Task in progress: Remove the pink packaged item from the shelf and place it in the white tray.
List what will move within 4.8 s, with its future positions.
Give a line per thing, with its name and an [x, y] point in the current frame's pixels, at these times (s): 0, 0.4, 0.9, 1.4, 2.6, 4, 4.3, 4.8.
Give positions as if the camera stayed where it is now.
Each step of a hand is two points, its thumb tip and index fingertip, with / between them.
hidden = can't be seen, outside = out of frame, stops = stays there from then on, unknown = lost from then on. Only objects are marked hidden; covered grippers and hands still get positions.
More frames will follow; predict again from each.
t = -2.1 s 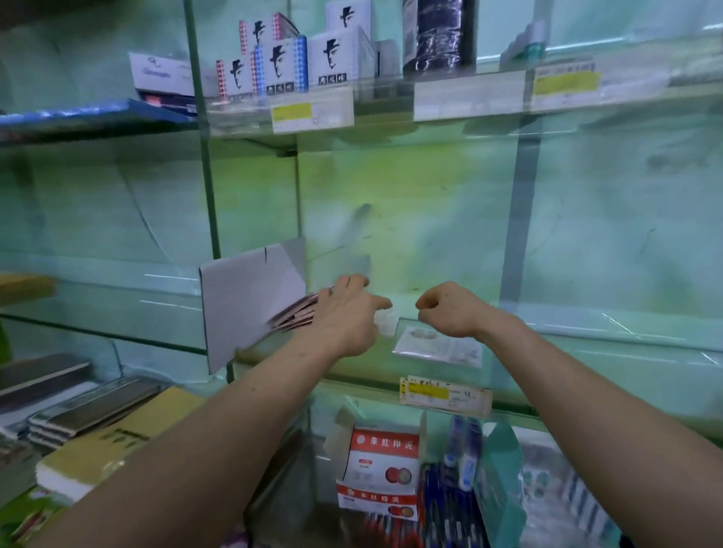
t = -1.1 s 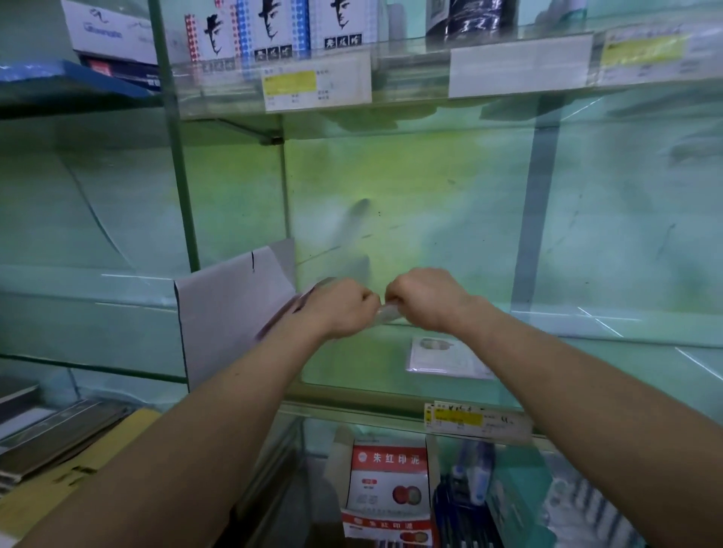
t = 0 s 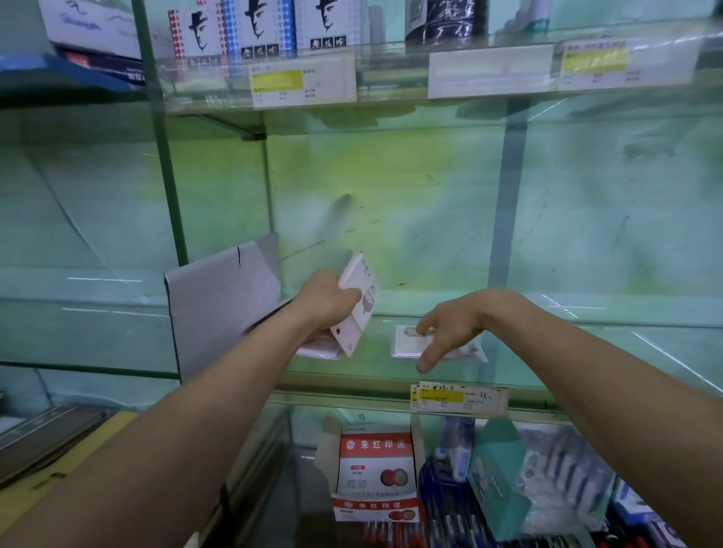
pink memo pad packet with cartoon: [356, 303] [355, 306] [342, 305] [351, 283] hidden hidden hidden hidden
pale pink memo pad packet: [436, 343] [436, 344] [402, 316] [418, 278] hidden hidden hidden hidden
left hand: [356, 291]/[348, 292] [352, 294]/[350, 296] [338, 292]/[335, 298] [345, 278]/[349, 275] unknown
right hand: [417, 368]/[419, 331] [429, 358]/[421, 326] [426, 316]/[421, 318] [421, 275]/[417, 274] unknown

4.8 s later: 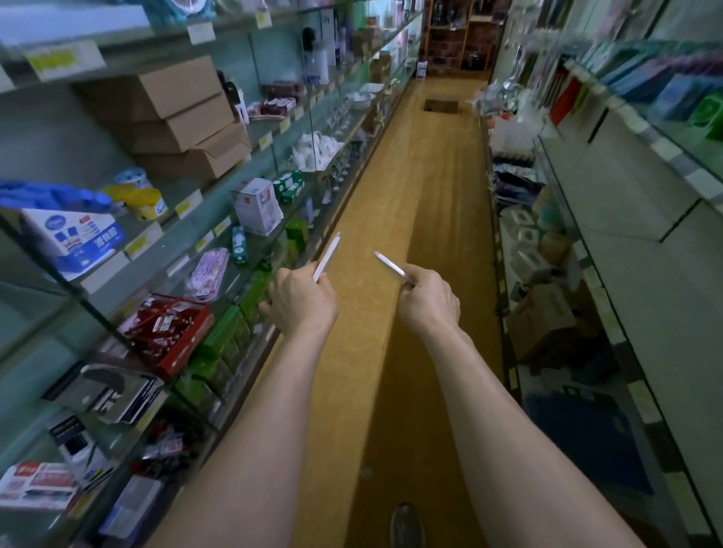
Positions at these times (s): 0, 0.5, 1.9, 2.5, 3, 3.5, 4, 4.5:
pink memo pad packet with cartoon: [327, 258] [362, 188] [240, 108] [206, 44] outside outside outside outside
pale pink memo pad packet: [392, 266] [408, 190] [271, 95] [246, 19] outside outside outside outside
left hand: [319, 270]/[315, 266] [359, 198]/[352, 198] [241, 116]/[240, 122] [213, 54]/[214, 66] outside outside outside outside
right hand: [407, 286]/[400, 265] [425, 206]/[410, 196] [280, 106]/[265, 108] [241, 40]/[218, 32] outside outside outside outside

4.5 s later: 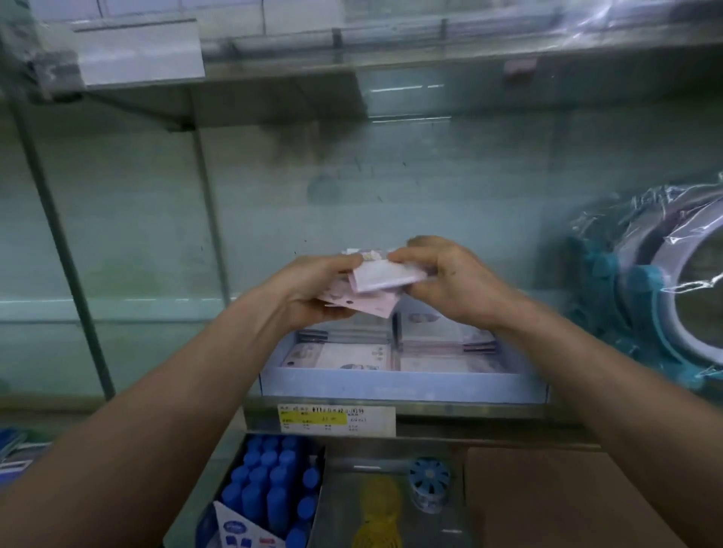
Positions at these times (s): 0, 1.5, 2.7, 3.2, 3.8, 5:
pink memo pad packet with cartoon: [359, 296] [359, 282] [410, 290] [392, 280] [459, 281] [429, 359]
pale pink memo pad packet: [386, 272] [429, 291] [450, 323] stops
left hand: [362, 262]/[366, 270] [350, 275]/[359, 268] [394, 284]/[403, 269] [368, 264]/[373, 260] [436, 262]/[442, 263] [375, 357]/[381, 346]
right hand: [404, 284]/[385, 261] [455, 297]/[440, 311] [466, 275]/[454, 278] [420, 278]/[420, 262] [423, 228]/[416, 277] [448, 390]/[422, 367]

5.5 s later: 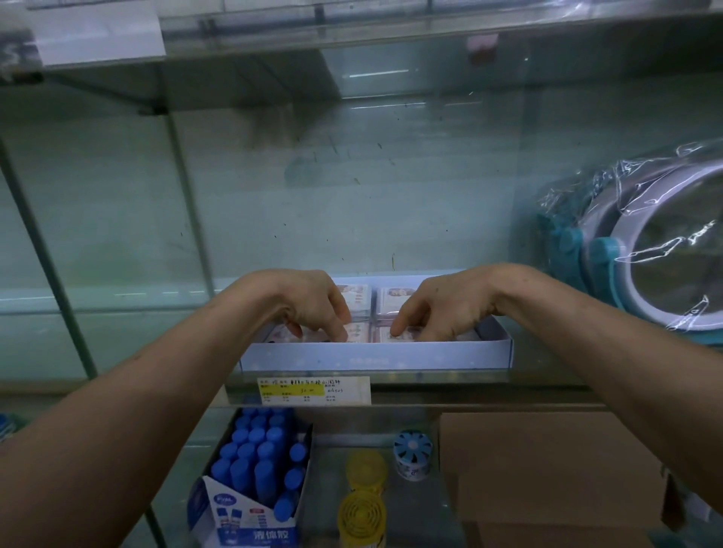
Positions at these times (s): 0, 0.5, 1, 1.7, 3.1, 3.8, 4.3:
left hand: [348, 337]/[352, 322] [342, 321]/[346, 297] [249, 260]/[219, 227] outside unknown
right hand: [403, 353]/[387, 336] [386, 339]/[381, 317] [287, 265]/[279, 272] outside unknown

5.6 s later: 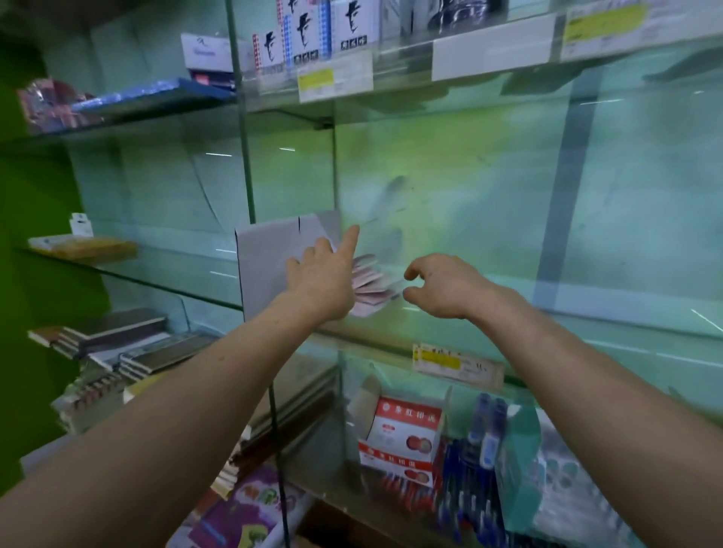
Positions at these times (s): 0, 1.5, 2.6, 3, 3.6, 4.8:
lilac-pink memo pad packet: [371, 306] [375, 303] [398, 306] [403, 279] [395, 233] [365, 254]
left hand: [345, 286]/[352, 221] [369, 276]/[364, 266] [390, 304]/[388, 307] [399, 266]/[396, 269] [391, 233]/[392, 244] [364, 253]/[358, 254]
right hand: [405, 289]/[406, 272] [400, 310]/[391, 314] [393, 298]/[401, 302] [410, 278]/[419, 289] [419, 219]/[414, 215] [430, 269]/[423, 270]

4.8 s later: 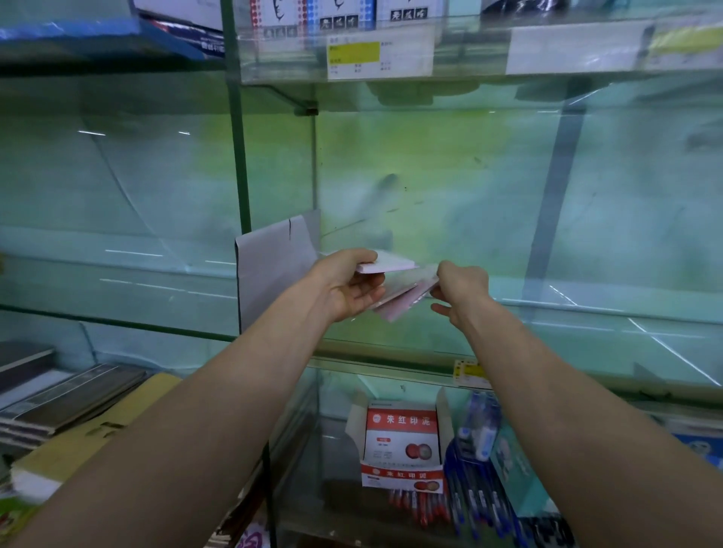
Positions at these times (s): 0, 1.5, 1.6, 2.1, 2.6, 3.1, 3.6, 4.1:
lilac-pink memo pad packet: [385, 263] outside outside hidden hidden hidden hidden hidden
pink memo pad packet: [408, 297] outside hidden hidden hidden hidden hidden hidden
left hand: [379, 262]/[376, 263] outside outside unknown

